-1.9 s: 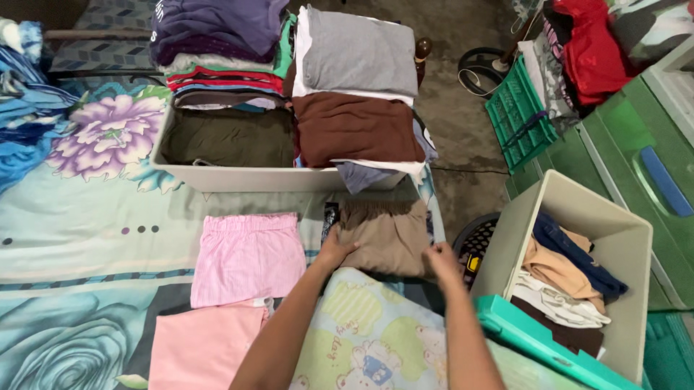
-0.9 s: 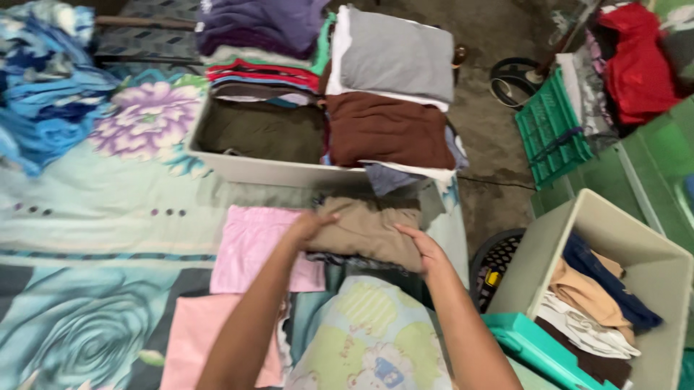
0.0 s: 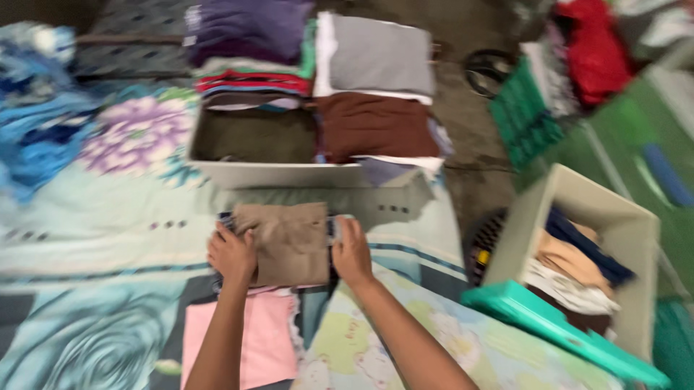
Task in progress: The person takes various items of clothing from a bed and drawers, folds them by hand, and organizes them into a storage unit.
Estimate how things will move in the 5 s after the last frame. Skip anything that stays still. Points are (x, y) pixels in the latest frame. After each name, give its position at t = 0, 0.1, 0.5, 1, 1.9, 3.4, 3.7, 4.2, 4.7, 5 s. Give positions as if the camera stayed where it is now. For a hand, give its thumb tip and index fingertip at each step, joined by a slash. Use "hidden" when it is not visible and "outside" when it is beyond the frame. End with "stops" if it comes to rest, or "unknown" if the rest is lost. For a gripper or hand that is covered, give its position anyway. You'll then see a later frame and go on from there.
navy paisley-patterned shorts: (226, 221) (325, 242) stops
dark blue denim shorts: (588, 246) (588, 246) (588, 246) (585, 223) outside outside stops
tan shorts with tie belt: (570, 263) (570, 263) (570, 263) (570, 263) (569, 238) (563, 357) (513, 352) (527, 353) (550, 285) (430, 175)
left hand: (253, 233)/(222, 224) (287, 226)/(256, 208) (512, 268)/(516, 237) (545, 290)/(547, 284) (535, 244)/(536, 237) (441, 295)/(476, 263) (466, 316)/(494, 274) (480, 333)/(493, 272) (425, 217)/(421, 211) (389, 106)/(382, 90)
right hand: (337, 242)/(341, 219) (352, 249)/(353, 226) (562, 246)/(560, 231) (599, 249)/(596, 230) outside (604, 294)/(616, 239) (530, 297)/(536, 264) (501, 340)/(500, 280) (582, 289)/(594, 247) (516, 193)/(526, 171)

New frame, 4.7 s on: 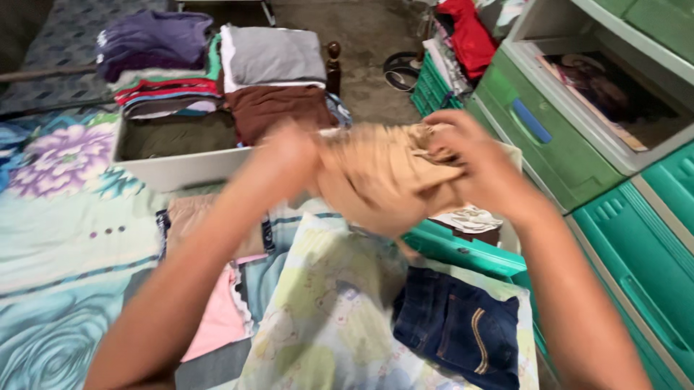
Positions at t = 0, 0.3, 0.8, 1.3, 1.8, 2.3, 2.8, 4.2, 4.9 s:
tan shorts with tie belt: (385, 177) (303, 122) (334, 171) (358, 298) (349, 292) (344, 295) (343, 299) stops
left hand: (323, 168)/(320, 165) (266, 79)/(259, 69) (280, 139)/(274, 109) (299, 353)/(317, 338) (271, 329)/(284, 294) (178, 268)/(188, 254) (371, 319)/(385, 279) (295, 258)/(303, 252) (393, 275)/(391, 232)
right hand: (428, 189)/(426, 156) (387, 138)/(392, 121) (394, 131)/(409, 122) (416, 376)/(417, 369) (311, 367)/(295, 323) (310, 387)/(291, 340) (367, 388)/(359, 371) (368, 253)/(359, 239) (477, 201)/(477, 196)

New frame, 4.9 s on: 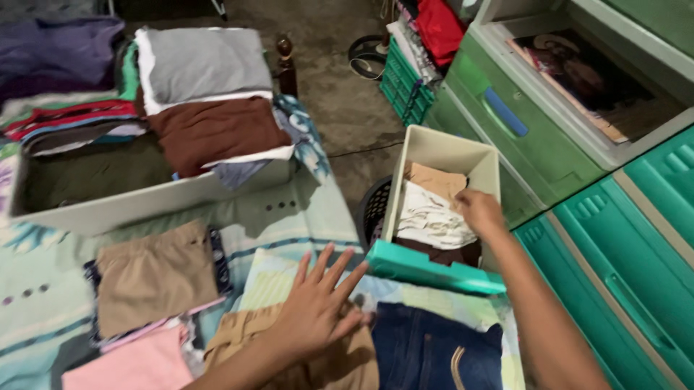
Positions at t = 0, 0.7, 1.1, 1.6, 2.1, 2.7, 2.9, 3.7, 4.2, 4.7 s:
white skirt with buckle: (434, 220) (433, 232) (431, 218) (458, 185) (473, 213) (427, 286) (401, 314) (471, 353) (411, 340) (414, 333)
left hand: (366, 317)/(361, 267) (419, 213)/(426, 196) (428, 181)/(424, 173) (471, 134)/(465, 125) (523, 170)/(521, 114) (391, 292)/(420, 315) (354, 326)/(376, 353) outside/(473, 362) outside outside
right hand: (454, 206)/(454, 199) (444, 223)/(442, 206) (459, 205)/(453, 178) (476, 193)/(501, 157) (514, 178)/(525, 127) (482, 222)/(471, 189) (500, 264)/(498, 242) (541, 380)/(559, 355) (406, 388)/(412, 350) (437, 384)/(442, 348)

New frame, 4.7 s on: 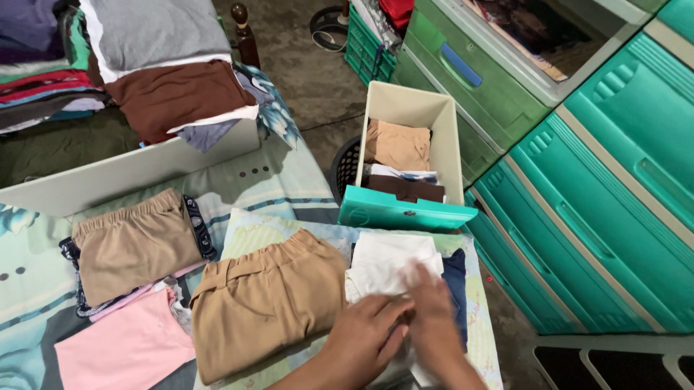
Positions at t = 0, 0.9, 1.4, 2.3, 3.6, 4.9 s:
dark blue denim shorts: (455, 290) (468, 301) (584, 178) (403, 147) stops
white skirt with buckle: (393, 282) (385, 312) (388, 307) (388, 307) (400, 315) (273, 293)
left hand: (401, 342)/(406, 325) (403, 324)/(419, 313) (474, 247)/(464, 202) (382, 138)/(387, 111) (381, 375)/(383, 376) (180, 261)/(160, 243)
right hand: (407, 305)/(409, 274) (483, 307)/(482, 284) (604, 193)/(619, 147) (418, 149)/(420, 125) (399, 284)/(368, 244) (321, 238)/(325, 204)

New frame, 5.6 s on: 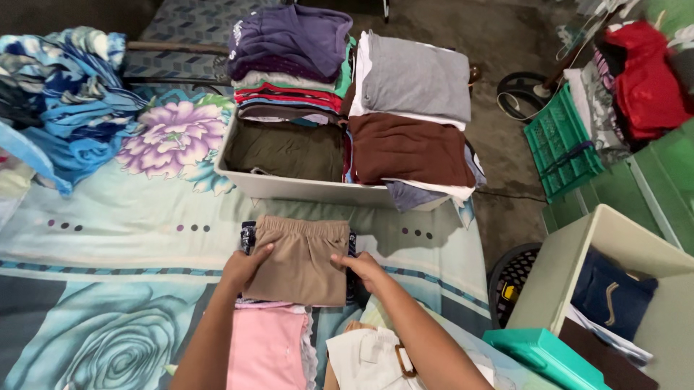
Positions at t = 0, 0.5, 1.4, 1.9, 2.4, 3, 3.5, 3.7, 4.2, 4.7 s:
khaki elastic-waist shorts: (298, 261) (300, 257) outside (633, 281) (657, 277) (645, 291) stops
navy paisley-patterned shorts: (247, 236) (242, 234) (601, 227) (575, 226) (577, 243) (586, 236) stops
pink striped shorts: (266, 304) (292, 307) (610, 329) hidden hidden hidden hidden hidden hidden hidden
white skirt with buckle: (374, 362) (374, 362) (374, 362) (374, 362) (374, 362) (374, 362) (374, 362) (374, 362) outside outside
left hand: (269, 249)/(251, 271) (268, 245)/(267, 242) (590, 252)/(575, 240) (560, 248)/(545, 232) (601, 265)/(596, 237) (591, 260)/(569, 228) (548, 315)/(546, 295) (486, 348)/(483, 327) (495, 387)/(501, 358) (546, 324)/(545, 317)
right hand: (333, 257)/(338, 262) (331, 252)/(327, 246) outside (627, 277)/(640, 272) (611, 272)/(640, 256) (591, 266)/(618, 252) outside/(601, 378) outside outside (593, 367)/(596, 343)

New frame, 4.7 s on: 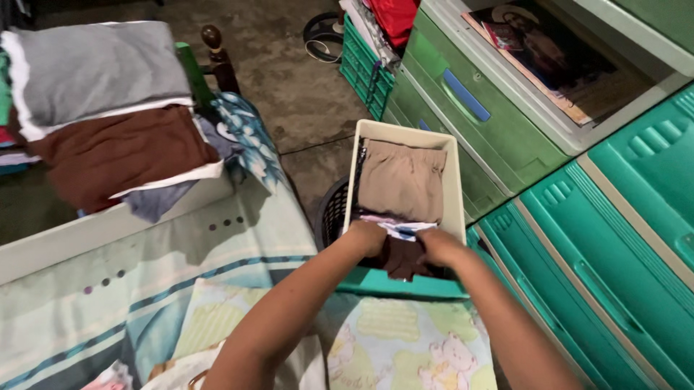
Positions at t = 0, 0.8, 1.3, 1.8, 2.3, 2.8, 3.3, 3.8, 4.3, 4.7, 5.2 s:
tan shorts with tie belt: hidden (273, 325) (261, 324) (294, 293) (455, 140) (436, 150) stops
white skirt with buckle: (206, 370) (206, 370) outside outside (421, 169) (405, 169) (402, 175) stops
dark brown folded garment: (401, 258) (401, 258) (401, 258) (401, 258) (401, 258) (401, 258) (401, 258) (405, 262) (414, 254) (433, 258) outside
left hand: (377, 245)/(377, 239) (255, 304)/(258, 280) outside (225, 385)/(192, 330) (394, 170)/(368, 135) (407, 169)/(405, 145) (408, 174)/(398, 147) (396, 243)/(402, 234) (402, 266)/(421, 228) (402, 254)/(397, 236) outside
right hand: (423, 259)/(421, 239) (332, 346)/(320, 350) (281, 372)/(280, 342) (305, 348)/(305, 311) (437, 179)/(443, 159) (417, 172)/(422, 147) (407, 178)/(411, 154) (434, 248)/(432, 250) (435, 249)/(436, 241) (482, 244)/(480, 226) outside

